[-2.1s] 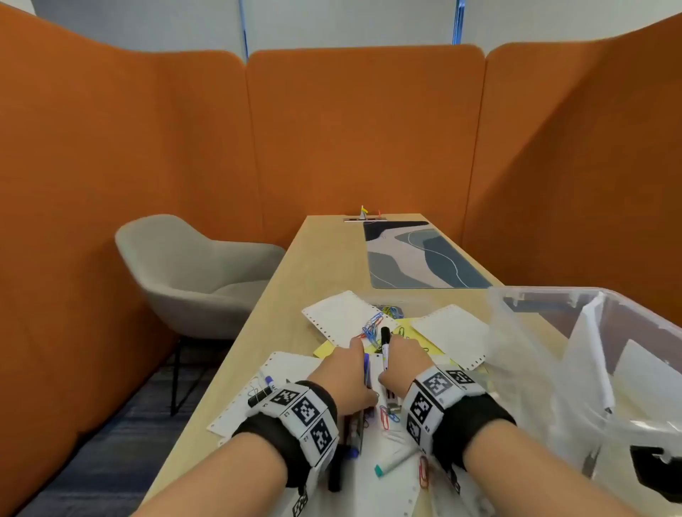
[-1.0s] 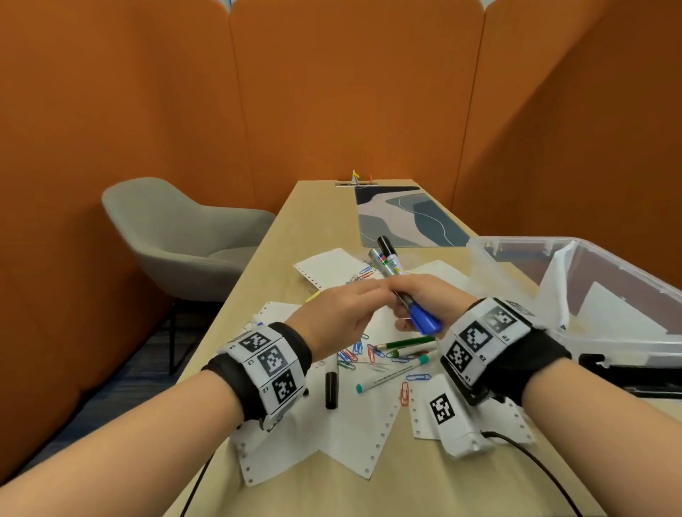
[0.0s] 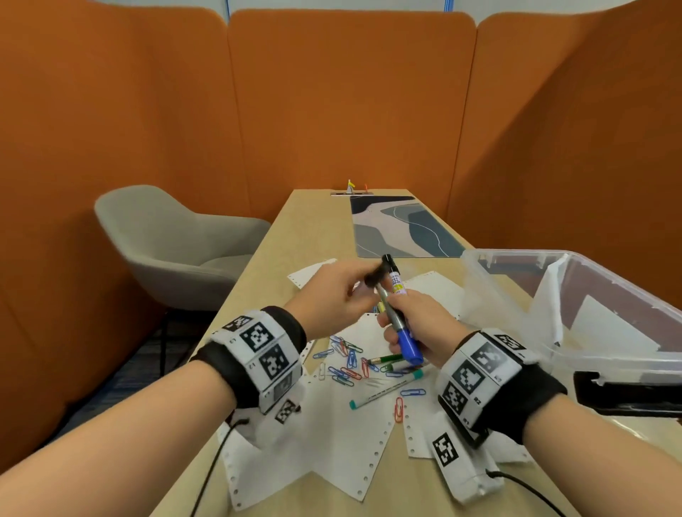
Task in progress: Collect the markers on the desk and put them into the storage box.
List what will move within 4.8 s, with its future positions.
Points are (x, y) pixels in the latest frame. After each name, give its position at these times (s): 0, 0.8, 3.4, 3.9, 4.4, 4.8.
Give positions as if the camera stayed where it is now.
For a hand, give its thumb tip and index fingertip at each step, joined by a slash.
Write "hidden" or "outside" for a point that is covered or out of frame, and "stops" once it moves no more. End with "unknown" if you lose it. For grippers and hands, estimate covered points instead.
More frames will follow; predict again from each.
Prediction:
black marker with printed label: (396, 281) (383, 278) hidden (533, 343) hidden hidden
blue-capped marker: (397, 325) (348, 263) hidden hidden hidden hidden
white marker with black cap: (373, 278) (339, 291) hidden (514, 343) hidden hidden
left hand: (378, 290)/(392, 282) (371, 256)/(370, 284) unknown
right hand: (386, 293)/(381, 304) (374, 273)/(358, 282) unknown

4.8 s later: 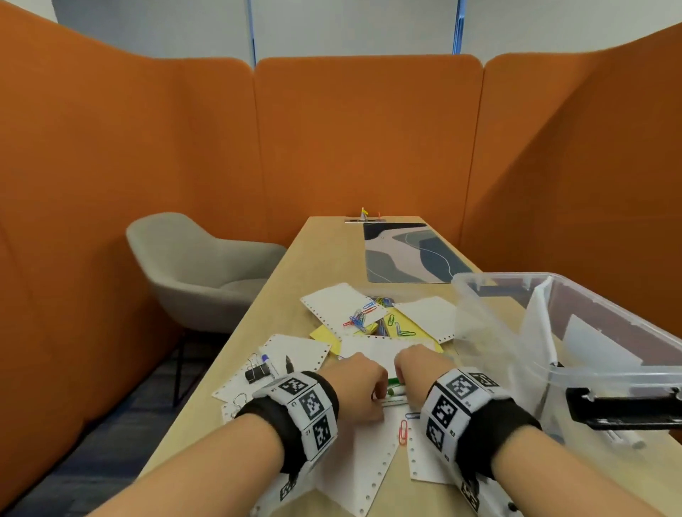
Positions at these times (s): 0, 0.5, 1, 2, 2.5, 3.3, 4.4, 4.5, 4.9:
white and teal pen: (394, 402) (364, 366) (334, 316) (310, 328) (323, 308) (379, 293) stops
green pencil: (394, 382) (394, 382) (394, 382) (358, 334) (340, 311) (375, 278) (378, 293) stops
white pen with green cap: (396, 391) (385, 355) (372, 316) (297, 375) (305, 376) hidden hidden hidden hidden
white and blue pen: (269, 365) hidden hidden hidden hidden hidden (346, 363) (333, 351) (325, 412)
clear pen with black grip: (290, 367) (290, 367) (290, 367) (290, 367) (290, 367) (290, 367) (290, 367) (290, 367) (343, 411)
left hand: (381, 408)/(380, 394) (341, 345)/(332, 346) (349, 326)/(357, 345) (324, 330)/(330, 349) (343, 318)/(339, 334) (321, 337)/(322, 335) (327, 379)/(317, 386) (322, 367)/(313, 382) (345, 409)/(316, 414)
right hand: (416, 376)/(402, 371) (401, 373)/(395, 361) (375, 326)/(369, 322) (369, 334)/(364, 330) (335, 366)/(315, 353) (365, 305)/(369, 308) (373, 315)/(376, 306) (374, 313)/(378, 304) (369, 312)/(371, 310)

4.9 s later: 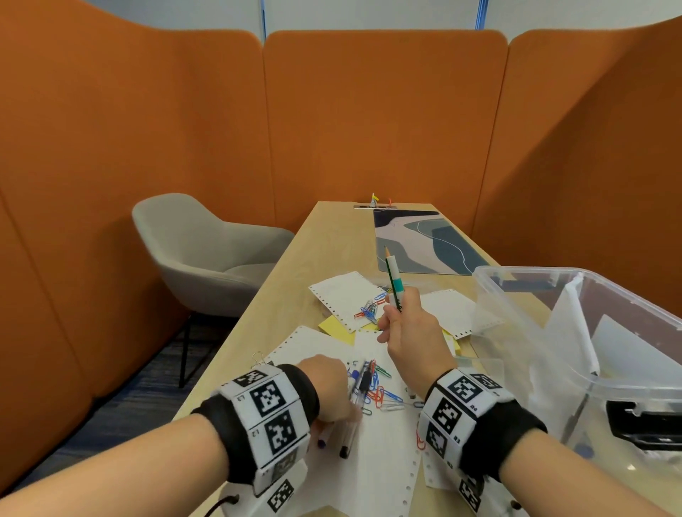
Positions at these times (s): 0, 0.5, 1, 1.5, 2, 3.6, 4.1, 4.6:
white and teal pen: (396, 281) (418, 278) (416, 273) (423, 263) (434, 265) hidden hidden (581, 371)
green pencil: (393, 286) (413, 276) (415, 259) (438, 239) (448, 251) hidden hidden hidden
white and blue pen: (337, 410) (346, 299) (389, 284) (402, 283) (415, 255) hidden (574, 370) hidden
clear pen with black grip: (356, 410) (355, 299) (398, 284) (414, 259) (426, 255) hidden (599, 374) hidden
left hand: (358, 407)/(327, 411) (346, 318)/(346, 334) (396, 302)/(403, 279) (415, 378)/(420, 375) (421, 381)/(426, 376) unknown
right hand: (385, 306)/(387, 302) (399, 290)/(401, 291) (402, 265)/(382, 276) (402, 244)/(406, 247) (395, 255)/(400, 257) unknown

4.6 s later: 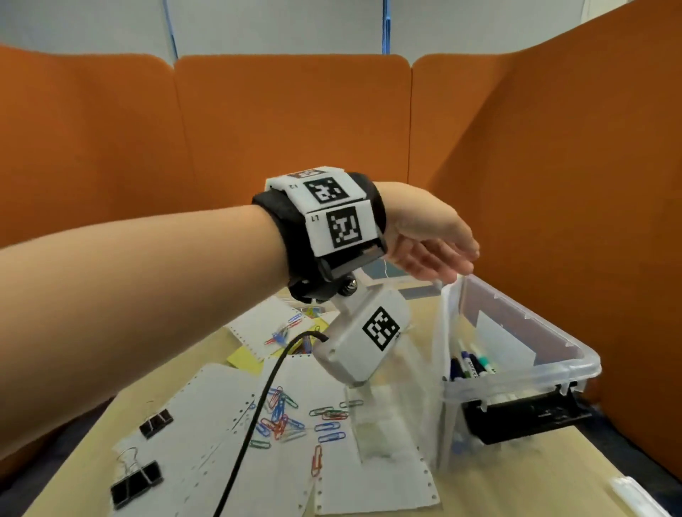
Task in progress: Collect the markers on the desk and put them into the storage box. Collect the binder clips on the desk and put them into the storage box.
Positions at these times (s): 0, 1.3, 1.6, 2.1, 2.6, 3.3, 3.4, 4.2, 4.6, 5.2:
large black binder clip: (136, 483) (258, 378) (266, 367) (290, 347) (288, 331) (286, 309) (281, 309) (272, 346) (281, 338) (262, 357)
small black binder clip: (156, 423) hidden hidden hidden hidden hidden hidden (179, 406) (180, 412) (229, 379)

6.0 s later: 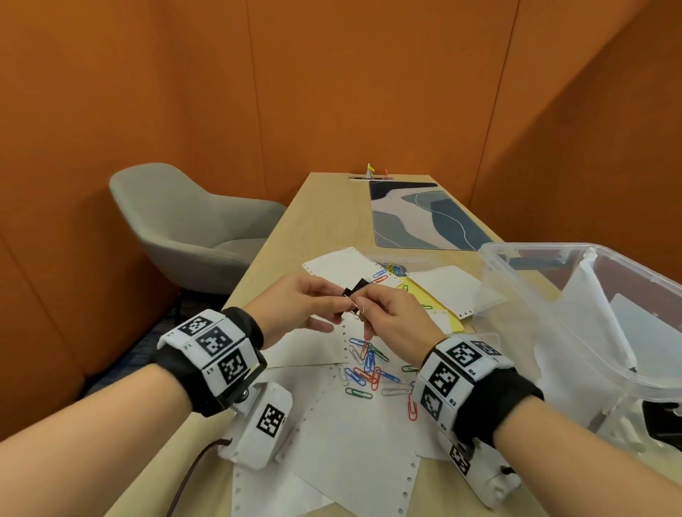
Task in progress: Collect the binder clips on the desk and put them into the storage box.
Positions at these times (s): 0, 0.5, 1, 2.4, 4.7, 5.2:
large black binder clip: (360, 288) (359, 285) (365, 283) (363, 316) hidden hidden
small black binder clip: (347, 294) (343, 291) (339, 271) (356, 310) hidden hidden
left hand: (350, 301)/(354, 299) (350, 302)/(362, 304) (355, 279)/(345, 282) (353, 301)/(361, 297) unknown
right hand: (356, 294)/(343, 308) (353, 308)/(345, 310) (362, 292)/(369, 273) (369, 287)/(366, 270) unknown

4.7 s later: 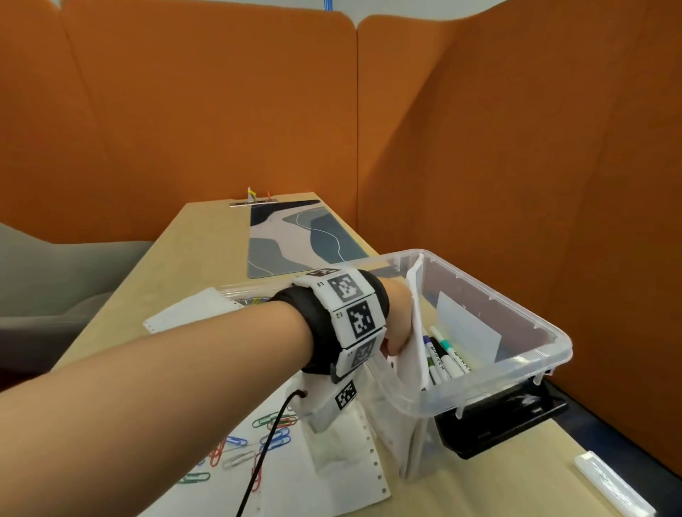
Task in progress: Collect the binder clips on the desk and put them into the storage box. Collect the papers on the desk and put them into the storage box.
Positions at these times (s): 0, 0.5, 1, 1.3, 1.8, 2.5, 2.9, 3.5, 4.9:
white punched paper sheet: (142, 421) (142, 421) (142, 421) (136, 404) (150, 401) (152, 399) (104, 356) (118, 321) (119, 314)
white punched paper sheet: (264, 387) (264, 387) (264, 387) (252, 382) (249, 382) (251, 320) (244, 316) (172, 307) (182, 299)
white punched paper sheet: (192, 311) (192, 311) (192, 311) (192, 311) (192, 311) (192, 311) (192, 311) (192, 311) (148, 292)
white punched paper sheet: (303, 316) (303, 316) (303, 316) (303, 316) (303, 316) (303, 316) (303, 316) (303, 316) (248, 286)

